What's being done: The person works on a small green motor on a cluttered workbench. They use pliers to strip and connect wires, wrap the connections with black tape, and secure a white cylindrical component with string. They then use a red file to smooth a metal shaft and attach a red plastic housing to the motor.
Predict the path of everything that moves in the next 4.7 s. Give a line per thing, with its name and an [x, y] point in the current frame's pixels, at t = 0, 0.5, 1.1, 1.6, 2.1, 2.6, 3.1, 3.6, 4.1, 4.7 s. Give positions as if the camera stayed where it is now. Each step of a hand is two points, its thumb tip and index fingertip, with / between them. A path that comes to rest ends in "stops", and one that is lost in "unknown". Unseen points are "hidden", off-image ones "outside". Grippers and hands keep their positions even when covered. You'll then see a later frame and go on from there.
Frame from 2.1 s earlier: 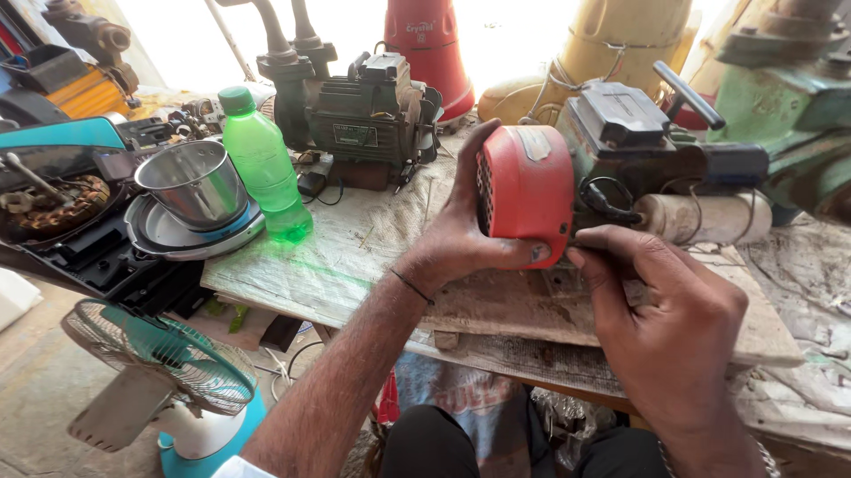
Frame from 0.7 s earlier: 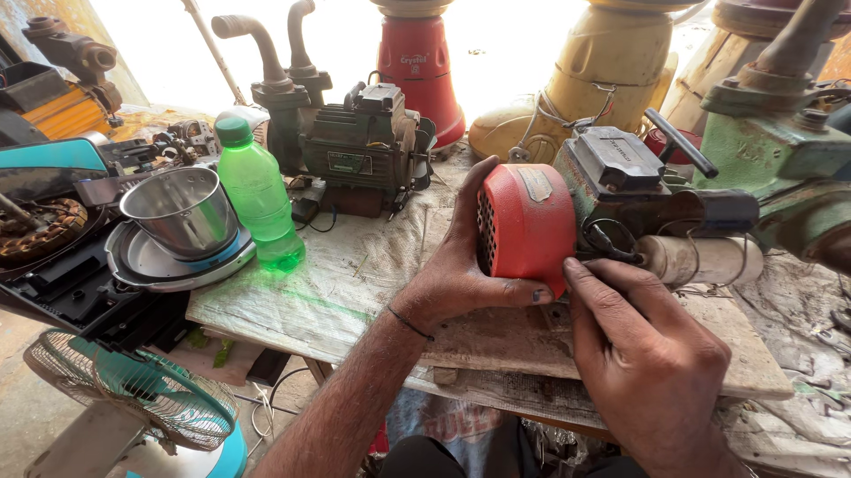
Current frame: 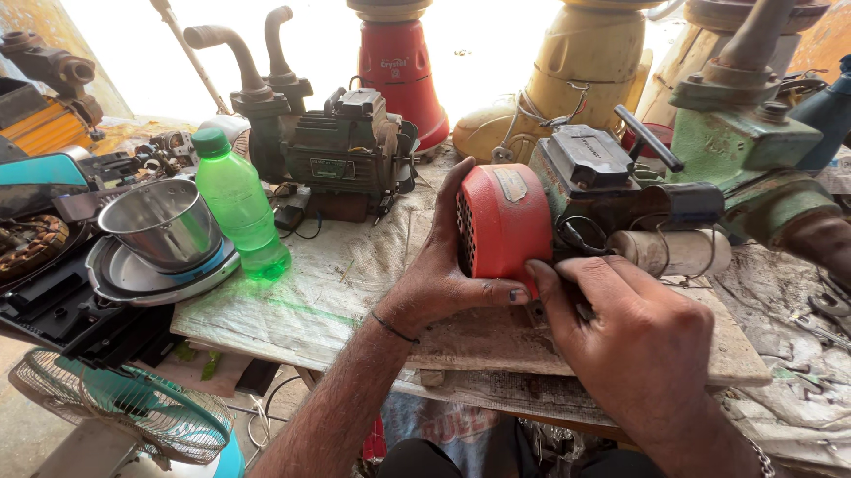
red plastic fan housing: [505, 227] [505, 230] [506, 228] [505, 229] [503, 228] [498, 227] [496, 230] [488, 231] [478, 236] [483, 270]
left hand: [519, 297]/[466, 158] [516, 299]/[466, 158] [516, 299]/[466, 156] [515, 300]/[468, 157] [513, 301]/[467, 160] [509, 302]/[461, 161] [506, 305]/[460, 161] [498, 303]/[452, 160] [487, 303]/[444, 172] [483, 335]/[441, 217]
right hand: [540, 278]/[562, 270] [538, 283]/[555, 266] [537, 283]/[558, 268] [528, 283]/[549, 264] [531, 282]/[554, 263] [531, 284]/[555, 279] [529, 284]/[548, 275] [527, 284]/[534, 269] [609, 338]/[618, 323] [722, 338]/[717, 320]

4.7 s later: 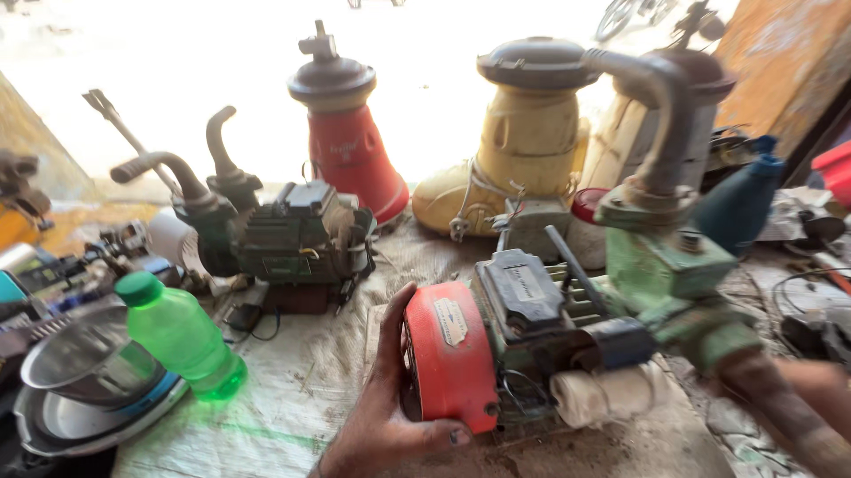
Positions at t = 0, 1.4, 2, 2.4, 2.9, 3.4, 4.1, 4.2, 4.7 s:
red plastic fan housing: [449, 356] [484, 424] [478, 424] [474, 425] [475, 400] [460, 381] [451, 363] stops
left hand: [454, 433]/[405, 298] [473, 417]/[451, 389] [487, 429]/[463, 401] [468, 419]/[444, 391] [464, 407]/[435, 368] [477, 460]/[409, 314] [455, 417]/[409, 292] [444, 382]/[415, 288] [409, 286]/[425, 285]
right hand: [697, 380]/[690, 361] [475, 347]/[490, 340] [483, 359]/[510, 359] [502, 346]/[497, 354] [465, 321]/[462, 319] [443, 310]/[463, 295] [438, 292]/[456, 287] stops

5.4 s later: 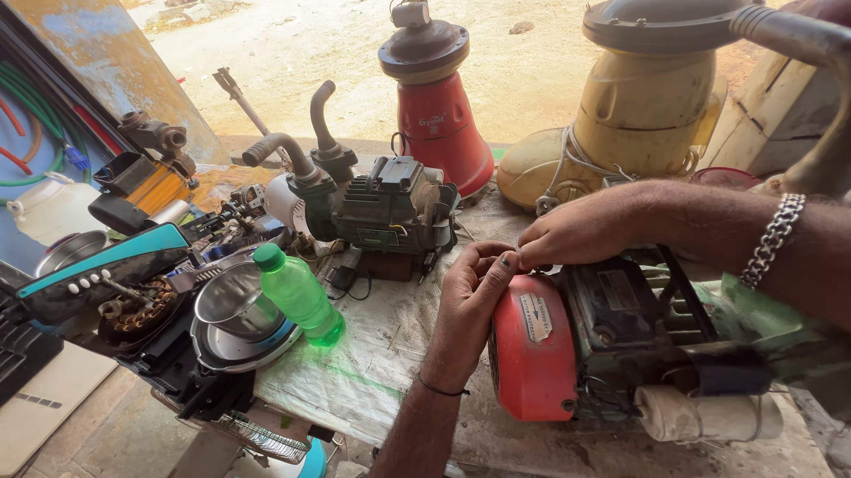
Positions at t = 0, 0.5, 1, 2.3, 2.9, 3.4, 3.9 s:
red plastic fan housing: [533, 345] [534, 348] [532, 351] [524, 345] [469, 344] [454, 337] [512, 342]
left hand: [508, 258]/[515, 252] [500, 261]/[511, 261] [493, 267]/[507, 264] [482, 275]/[517, 257] [485, 257]/[494, 261] [474, 260]/[486, 263] [539, 402]/[487, 275]
right hand: [517, 267]/[530, 271] [516, 263]/[536, 270] [515, 266]/[533, 270] [520, 240]/[531, 233] outside outside unknown

